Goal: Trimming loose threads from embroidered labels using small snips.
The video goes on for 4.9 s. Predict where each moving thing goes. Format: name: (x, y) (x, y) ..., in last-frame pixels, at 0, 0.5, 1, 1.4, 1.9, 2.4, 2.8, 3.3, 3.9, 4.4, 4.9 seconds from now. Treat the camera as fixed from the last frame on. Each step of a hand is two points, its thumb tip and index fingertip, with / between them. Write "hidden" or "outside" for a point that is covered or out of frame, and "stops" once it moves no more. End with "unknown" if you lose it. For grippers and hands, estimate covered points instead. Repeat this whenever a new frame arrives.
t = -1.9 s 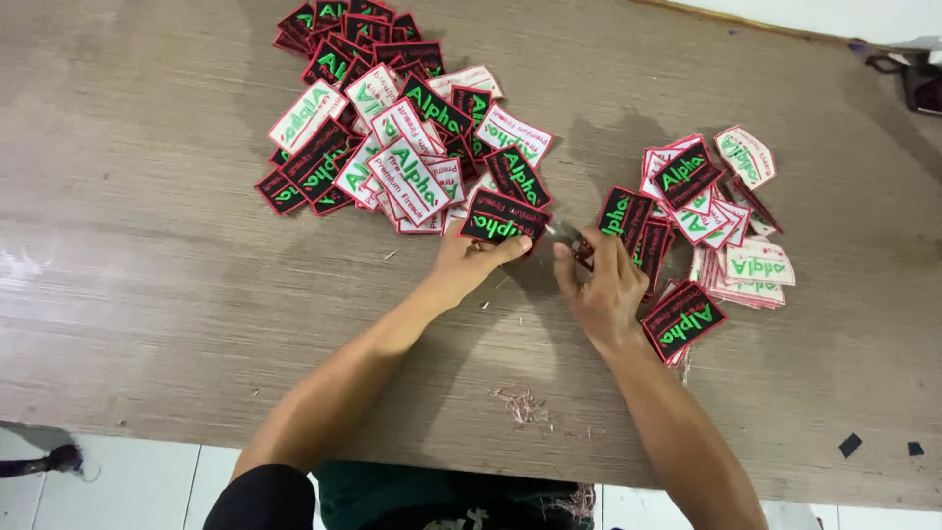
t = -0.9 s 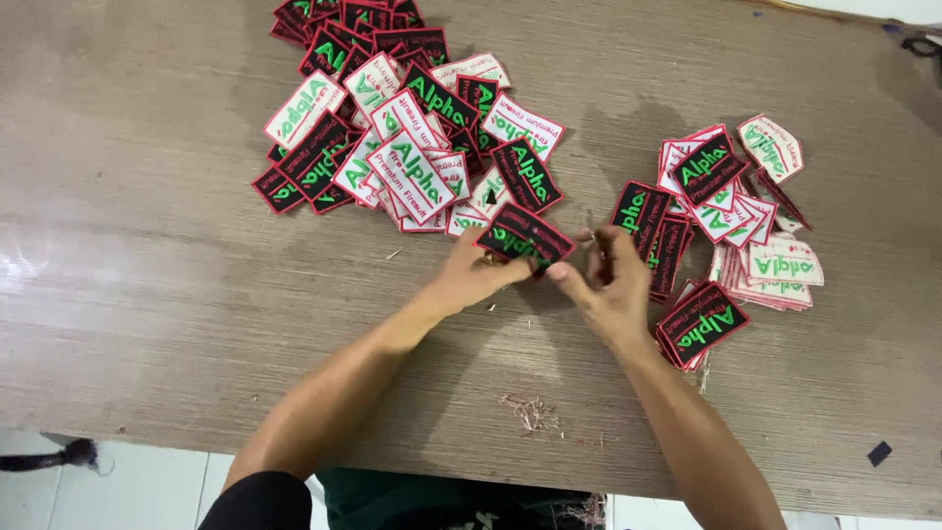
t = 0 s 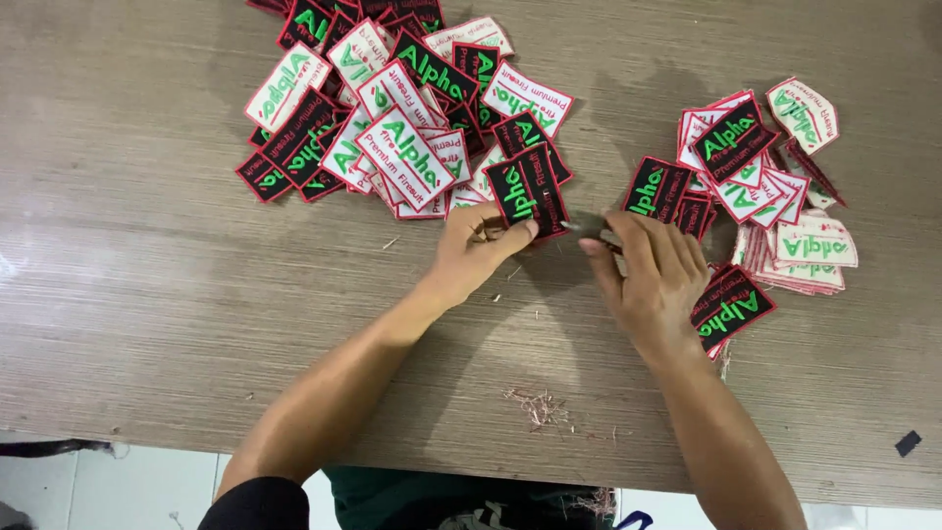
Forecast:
small red-handled thread snips: (595, 233) (586, 239) (580, 252) (592, 249) (589, 247) (590, 260) (566, 288) (581, 248) (584, 253) (593, 252) (665, 218)
black Alpha label with red border: (527, 194) (525, 194) (532, 198) (534, 197) (530, 198) (539, 210) (527, 194) (531, 193) (524, 189) (521, 188) (536, 203)
left hand: (528, 229)/(524, 241) (534, 224)/(521, 244) (531, 230)/(519, 251) (537, 240)/(534, 234) (535, 238)/(536, 223) (538, 249)/(531, 256) (531, 236)/(513, 248) (537, 234)/(530, 235) (533, 231)/(530, 219) (534, 230)/(530, 210) (526, 231)/(537, 250)
right hand: (585, 235)/(608, 214) (579, 238)/(603, 228) (569, 251)/(586, 237) (573, 249)/(593, 232) (572, 243)/(596, 232) (566, 261)/(590, 248) (545, 309)/(565, 277) (559, 245)/(589, 240) (560, 246)/(590, 243) (566, 240)/(592, 242) (637, 213)/(615, 217)

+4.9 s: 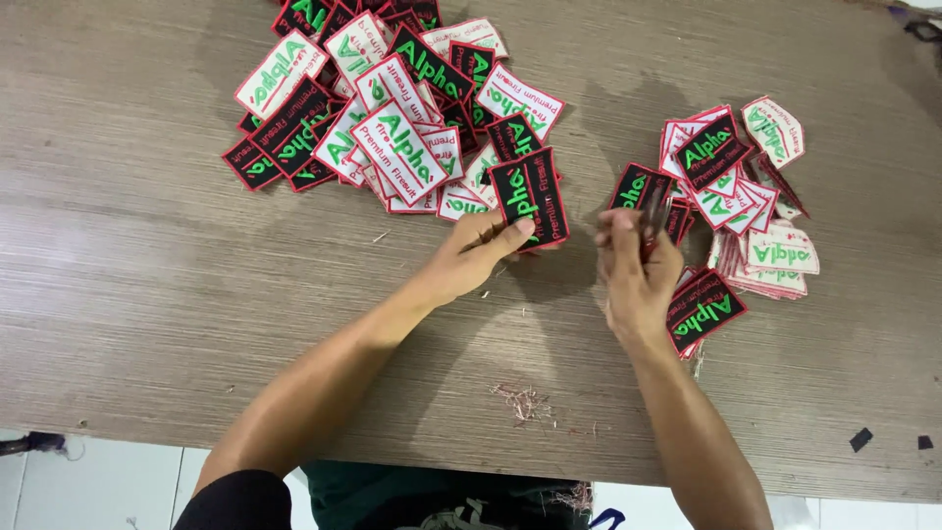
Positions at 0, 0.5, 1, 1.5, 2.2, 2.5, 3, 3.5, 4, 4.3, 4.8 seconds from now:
small red-handled thread snips: (651, 221) (618, 256) (605, 253) (603, 237) (586, 242) (581, 255) (595, 251) (600, 263) (588, 243) (572, 248) (580, 241)
black Alpha label with red border: (530, 202) (529, 201) (540, 215) (552, 223) (538, 231) (526, 231) (527, 270) (524, 262) (525, 263) (522, 258) (530, 255)
left hand: (519, 228)/(529, 247) (524, 216)/(494, 258) (553, 232)/(542, 265) (465, 195)/(509, 212) (492, 185)/(497, 178) (526, 222)/(512, 194) (539, 258)/(537, 248) (539, 238)/(537, 228) (539, 243)/(538, 231) (537, 227)/(538, 212) (539, 226)/(541, 204)
right hand: (625, 215)/(604, 218) (569, 239)/(592, 229) (559, 247)/(578, 232) (576, 228)/(570, 255) (561, 235)/(559, 261) (551, 246)/(556, 265) (563, 240)/(563, 251) (569, 240)/(562, 265) (565, 247)/(564, 247) (559, 247)/(585, 238) (570, 238)/(593, 232)

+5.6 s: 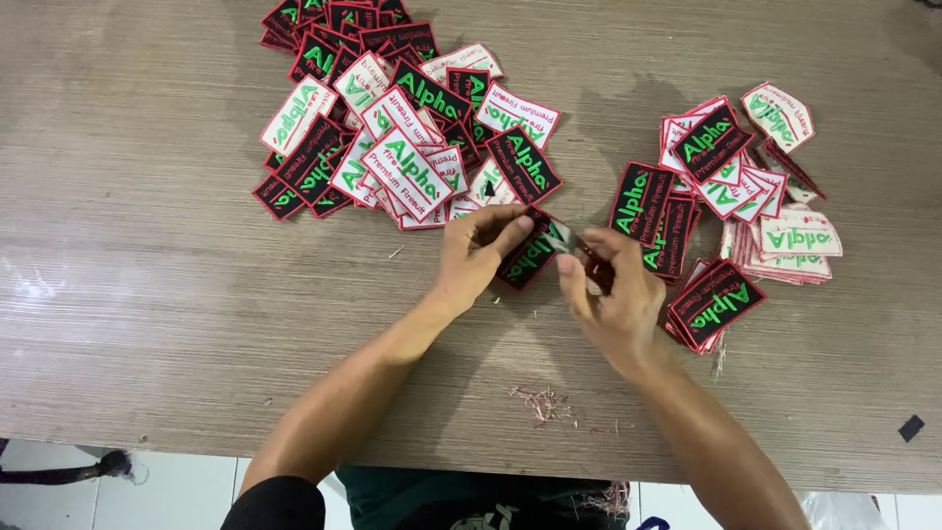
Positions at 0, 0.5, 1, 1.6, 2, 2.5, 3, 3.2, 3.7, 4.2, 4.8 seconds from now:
small red-handled thread snips: (583, 255) (574, 246) (605, 248) (643, 225) (636, 217) (628, 225) (617, 229) (607, 232) (606, 233) (611, 229) (579, 260)
black Alpha label with red border: (528, 249) (525, 266) (533, 256) (561, 230) (558, 227) (554, 227) (544, 231) (539, 231) (538, 233) (545, 230) (545, 203)
left hand: (528, 220)/(530, 209) (533, 230)/(537, 215) (525, 216)/(536, 209) (519, 222)/(526, 215) (542, 244)/(540, 218) (511, 215)/(522, 208) (549, 259)/(534, 200) (497, 199)/(523, 193) (481, 200)/(529, 202) (546, 257)/(535, 193) (519, 222)/(525, 226)
right hand: (566, 253)/(587, 236) (559, 243)/(583, 240) (575, 233)/(574, 239) (606, 214)/(602, 227) (608, 213)/(602, 224) (599, 224)/(599, 234) (589, 226)/(588, 239) (580, 233)/(581, 243) (580, 235)/(580, 242) (582, 229)/(580, 240) (554, 266)/(559, 285)

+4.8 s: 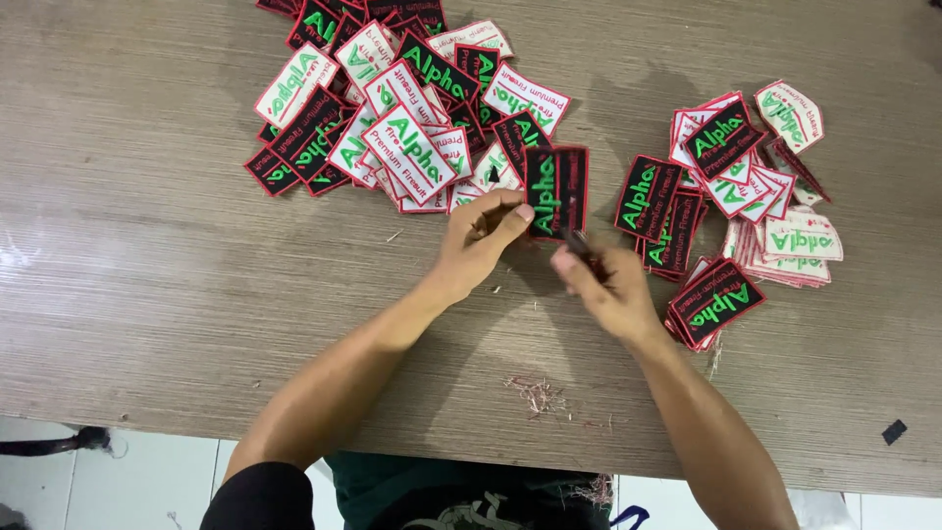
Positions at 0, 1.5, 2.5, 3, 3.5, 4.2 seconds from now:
small red-handled thread snips: (584, 253) (588, 232) (584, 246) (587, 246) (703, 225) (656, 186)
black Alpha label with red border: (555, 193) (566, 194) (560, 204) (556, 201) (382, 176) (382, 176)
left hand: (526, 211)/(532, 216) (536, 226)/(543, 225) (535, 228)/(517, 256) (536, 227)/(519, 253) (537, 243)/(562, 245) (533, 250)/(509, 160)
right hand: (558, 258)/(561, 277) (576, 233)/(606, 227) (565, 246)/(594, 236) (566, 239)/(590, 240) (706, 193)/(677, 210) (651, 186)/(649, 155)

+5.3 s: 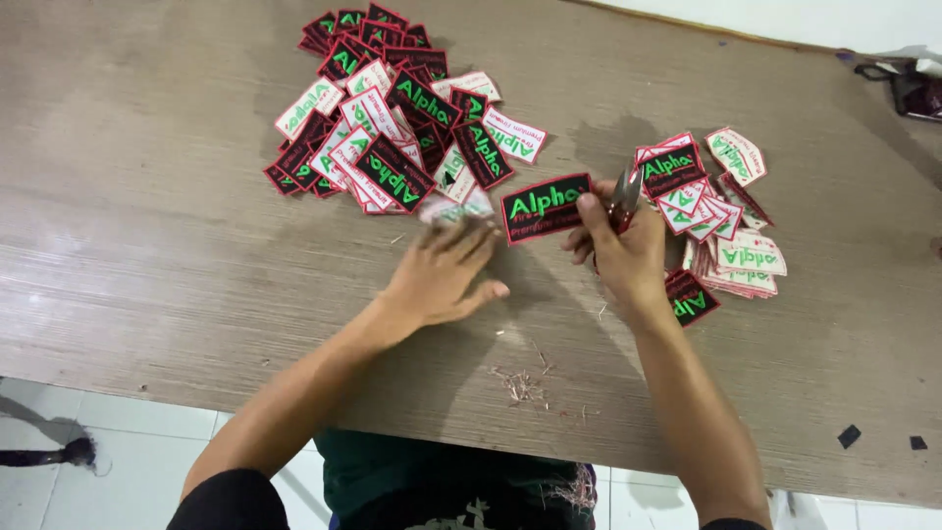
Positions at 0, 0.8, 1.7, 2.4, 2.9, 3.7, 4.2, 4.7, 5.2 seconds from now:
small red-handled thread snips: (624, 199) (585, 263) (592, 268) (561, 273) (559, 276) (554, 278) (576, 284) (588, 283) (572, 291)
black Alpha label with red border: (548, 209) (514, 284) (511, 297) (515, 279) (517, 280) (525, 284) (523, 303) (525, 300) (532, 295)
left hand: (505, 287)/(502, 234) (523, 271)/(513, 265) (517, 277)/(515, 275) (514, 258)/(521, 241) (515, 262)/(524, 246) (522, 274)/(523, 238) (524, 280)/(523, 253) (506, 278)/(529, 273) (510, 258)/(517, 264)
right hand: (585, 197)/(589, 191) (537, 273)/(557, 251) (567, 250)/(560, 260) (548, 264)/(562, 258) (543, 264)/(555, 266) (544, 274)/(561, 266) (541, 282)/(547, 283) (548, 276)/(546, 281) (546, 272)/(550, 274)

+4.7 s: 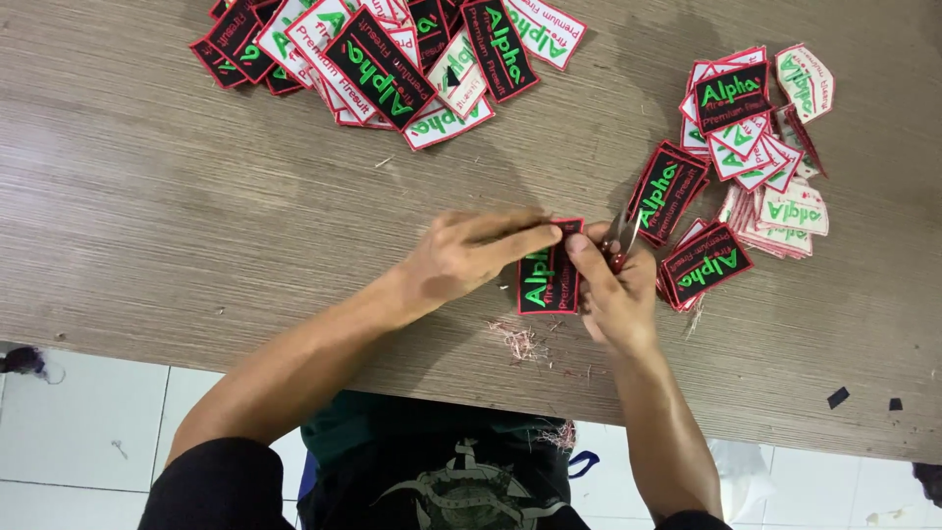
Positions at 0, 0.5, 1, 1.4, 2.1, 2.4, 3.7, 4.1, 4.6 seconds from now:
small red-handled thread snips: (623, 244) (599, 250) (568, 240) (570, 246) (616, 245) (583, 243) (582, 249) (579, 251) (590, 248)
black Alpha label with red border: (549, 266) (552, 253) (551, 235) (550, 247) stops
left hand: (534, 243)/(565, 238) (530, 207)/(536, 213) (530, 204)/(536, 202) (531, 218)/(534, 217) (528, 219)/(517, 163) (531, 217)/(518, 164) (530, 226)/(527, 161) (531, 225)/(526, 166) (525, 217)/(523, 163)
right hand: (573, 231)/(569, 236) (570, 224)/(573, 226) (556, 235)/(582, 231) (555, 242)/(577, 242) (580, 225)/(580, 232) (567, 236)/(595, 234) (572, 243)/(589, 245) (564, 244)/(584, 245) (571, 241)/(601, 239)

